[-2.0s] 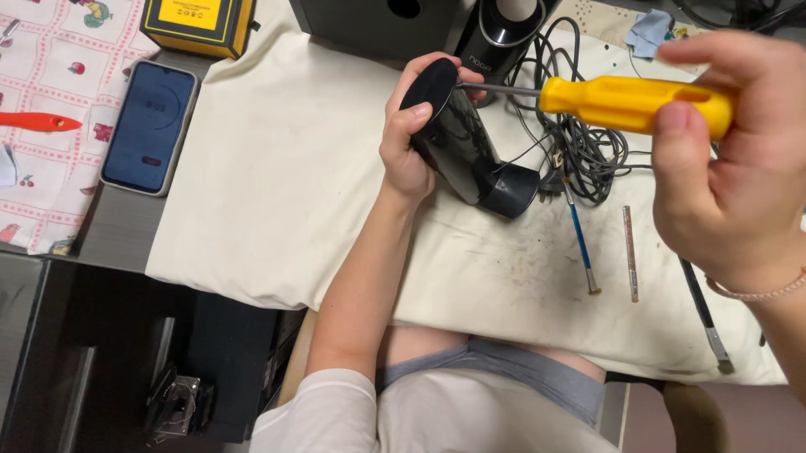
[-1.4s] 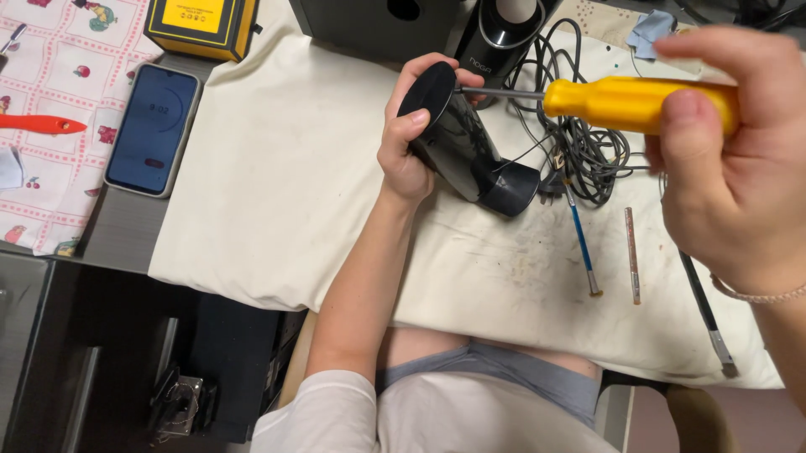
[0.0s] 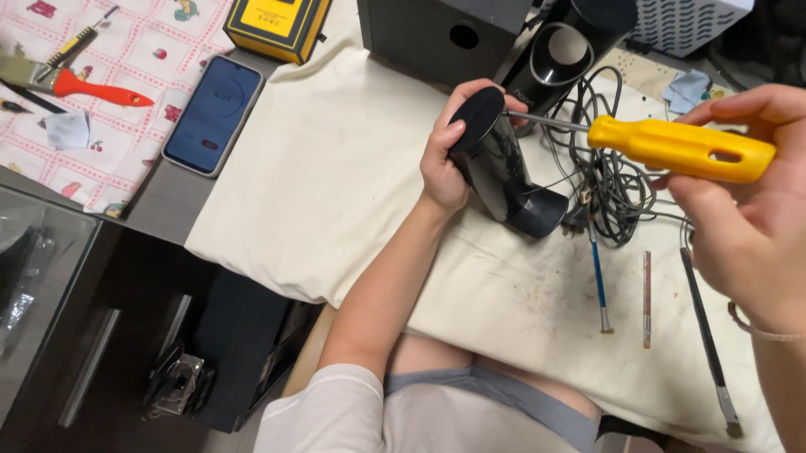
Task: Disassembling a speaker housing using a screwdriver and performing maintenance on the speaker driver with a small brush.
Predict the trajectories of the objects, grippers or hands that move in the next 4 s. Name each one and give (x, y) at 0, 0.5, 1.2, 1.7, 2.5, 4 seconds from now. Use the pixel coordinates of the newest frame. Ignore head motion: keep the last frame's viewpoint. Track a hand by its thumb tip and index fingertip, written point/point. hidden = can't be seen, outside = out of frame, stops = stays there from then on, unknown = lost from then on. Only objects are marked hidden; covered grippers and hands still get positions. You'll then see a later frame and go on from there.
yellow-handled screwdriver: (642, 141) (626, 147) (676, 154) (602, 175) (535, 194) (548, 245)
glossy black speaker housing: (499, 164) (495, 166) (484, 156) (477, 143) (459, 137) (458, 142)
left hand: (461, 126)/(497, 95) (459, 127)/(498, 87) (444, 119)/(487, 79) (422, 99)/(471, 70) (389, 88)/(418, 70) (386, 87)/(425, 78)
right hand: (681, 178)/(723, 112) (691, 146)/(688, 117) (727, 193)/(768, 142) unknown

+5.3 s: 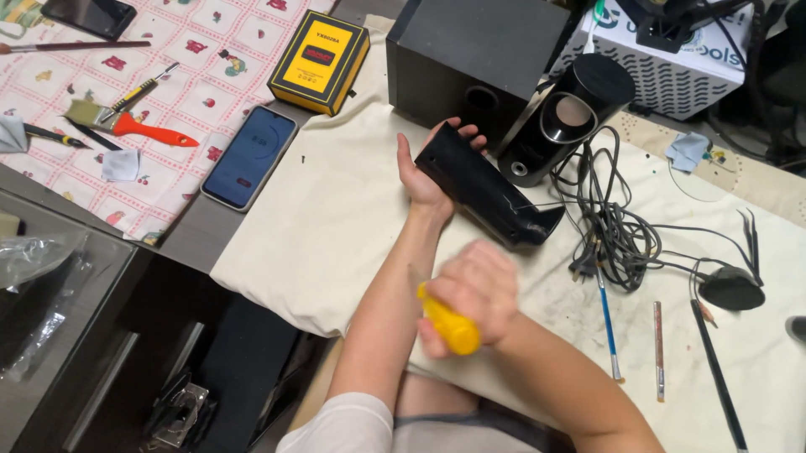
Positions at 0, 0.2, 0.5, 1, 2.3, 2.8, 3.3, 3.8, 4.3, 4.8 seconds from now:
yellow-handled screwdriver: (443, 315) (620, 259) (639, 180) (599, 195) (629, 242) (651, 226) (637, 240) (612, 235) (622, 247) (626, 228)
glossy black speaker housing: (481, 189) (488, 187) (494, 189) (497, 190) (506, 216) (511, 217) (507, 215) (500, 217) (505, 218) (506, 219)
left hand: (400, 137)/(457, 119) (428, 150)/(445, 116) (447, 149)/(480, 120) (467, 169)/(494, 117) (494, 162)/(529, 146) (502, 170)/(535, 150) (502, 169)/(530, 151) (490, 155)/(520, 151) (503, 163)/(527, 152) (508, 165)/(529, 154)
right hand: (411, 314)/(419, 279) (648, 259)/(635, 232) (661, 189)/(677, 174) (610, 200)/(655, 186) (651, 268)/(710, 214) (703, 248)/(746, 216) (656, 264)/(644, 243) (648, 245)/(629, 225) (643, 253)/(615, 231) (642, 254)/(617, 207)

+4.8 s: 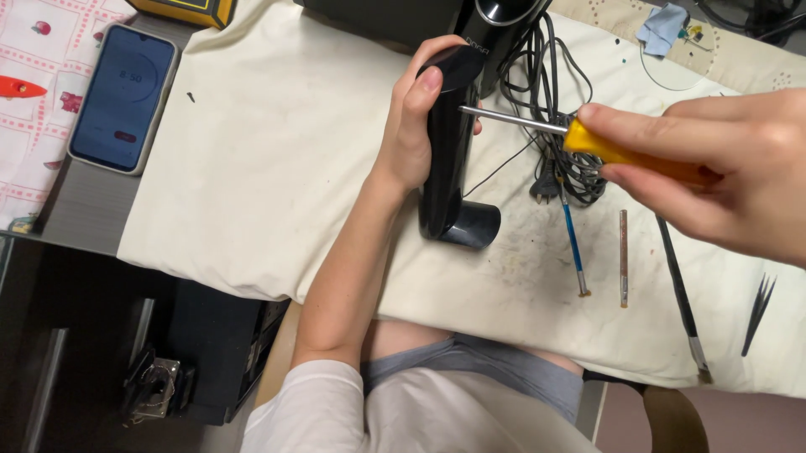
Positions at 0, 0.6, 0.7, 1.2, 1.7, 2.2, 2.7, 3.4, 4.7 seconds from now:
yellow-handled screwdriver: (594, 140) (628, 136) (633, 136) (617, 130) (653, 127) (617, 128) (622, 129) (589, 143) (610, 122)
left hand: (441, 71)/(471, 52) (450, 73)/(479, 55) (446, 70)/(474, 54) (443, 75)/(473, 57) (454, 80)/(483, 60) (431, 67)/(467, 54) (423, 62)/(464, 53) (421, 66)/(455, 64) (418, 61)/(456, 57)

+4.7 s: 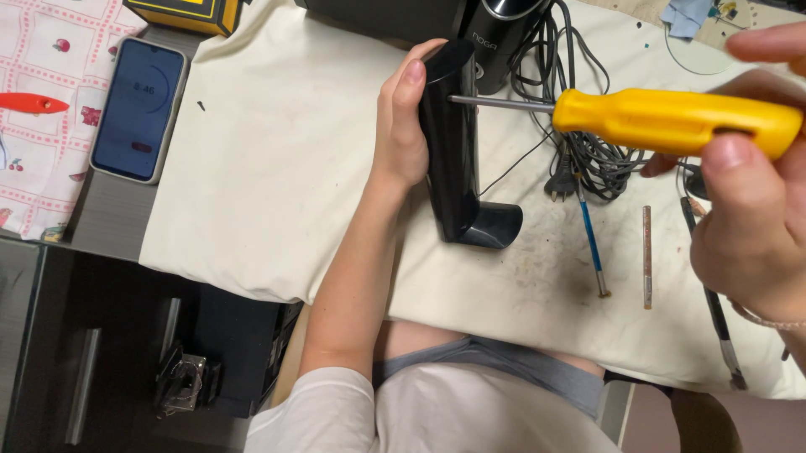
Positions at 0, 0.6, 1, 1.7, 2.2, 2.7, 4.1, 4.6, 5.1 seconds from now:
yellow-handled screwdriver: (623, 118) (594, 139) (637, 133) (587, 191) (524, 221) (510, 211) (619, 170) (611, 165) (588, 185)
glossy black speaker housing: (453, 146) (451, 142) (449, 129) (451, 137) (452, 131) (446, 132) (450, 129) stops
left hand: (415, 61)/(458, 52) (410, 68)/(454, 51) (411, 64)/(449, 34) (391, 83)/(460, 46) (396, 98)/(451, 41) (391, 93)/(442, 39) (394, 78)/(444, 37) (398, 82)/(443, 37) (407, 86)/(437, 39)
right hand: (739, 128)/(718, 58) (656, 138)/(692, 44) (668, 172)/(716, 103) (605, 234)/(660, 172) (547, 295)/(604, 273) (540, 263)/(557, 241) (656, 210)/(702, 158) (645, 207)/(694, 155) (618, 231)/(651, 171)

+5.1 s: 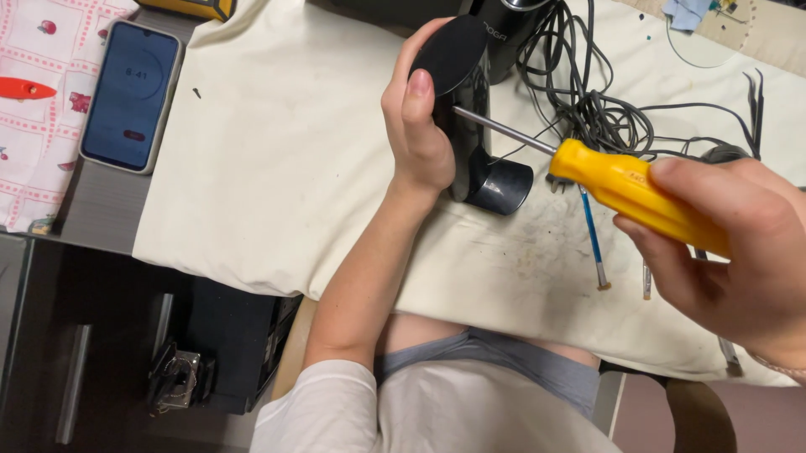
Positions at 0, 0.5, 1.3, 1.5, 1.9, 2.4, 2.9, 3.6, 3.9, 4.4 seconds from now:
yellow-handled screwdriver: (602, 176) (589, 168) (609, 170) (623, 182) (622, 149) (613, 120) (617, 104) (620, 101) (625, 123) (623, 109)
left hand: (422, 73)/(451, 25) (414, 69)/(447, 25) (422, 69)/(452, 18) (444, 86)/(473, 30) (455, 72)/(462, 28) (443, 56)/(451, 27) (429, 56)/(443, 31) (429, 56)/(446, 35) (433, 62)/(450, 38) (421, 56)/(440, 45)
right hand: (631, 223)/(667, 161) (657, 225)/(651, 156) (691, 219)/(657, 136) (651, 220)/(620, 157) (620, 174)/(608, 141) (592, 151)/(624, 95) (758, 17)/(680, 75) (691, 129)/(696, 48) (761, 124)/(715, 96) (695, 130)/(707, 76)

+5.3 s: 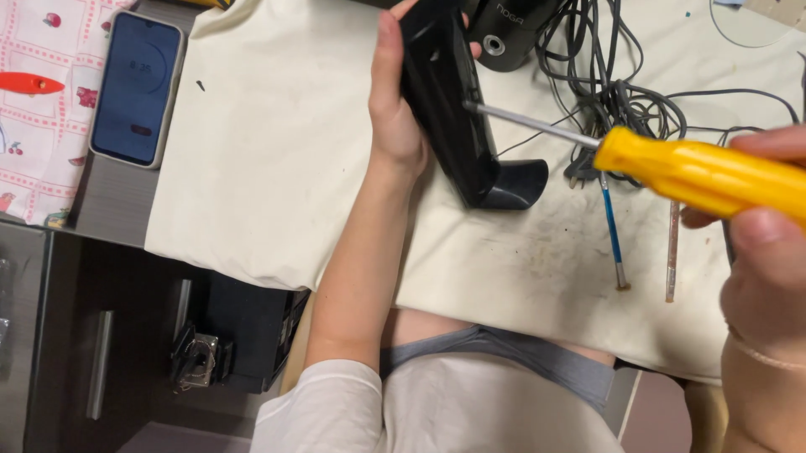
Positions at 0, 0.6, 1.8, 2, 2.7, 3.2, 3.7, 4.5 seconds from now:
yellow-handled screwdriver: (661, 164) (590, 230) (559, 200) (539, 190) (599, 204) (592, 204) (619, 184) (612, 195)
glossy black speaker housing: (451, 107) (439, 114) (435, 113) (422, 143) (488, 157) (482, 159) stops
left hand: (382, 19)/(434, 10) (366, 31)/(439, 42) (342, 70)/(366, 76) (331, 100)/(340, 88) (500, 192)/(469, 136) (492, 190)/(464, 135) (496, 184)/(462, 139) (490, 182)/(460, 138)
right hand: (752, 216)/(744, 145) (628, 244)/(632, 215) (567, 213)/(603, 163) (546, 205)/(572, 175) (632, 217)/(610, 204) (598, 234)/(600, 197) (662, 205)/(679, 184) (645, 212)/(667, 173)

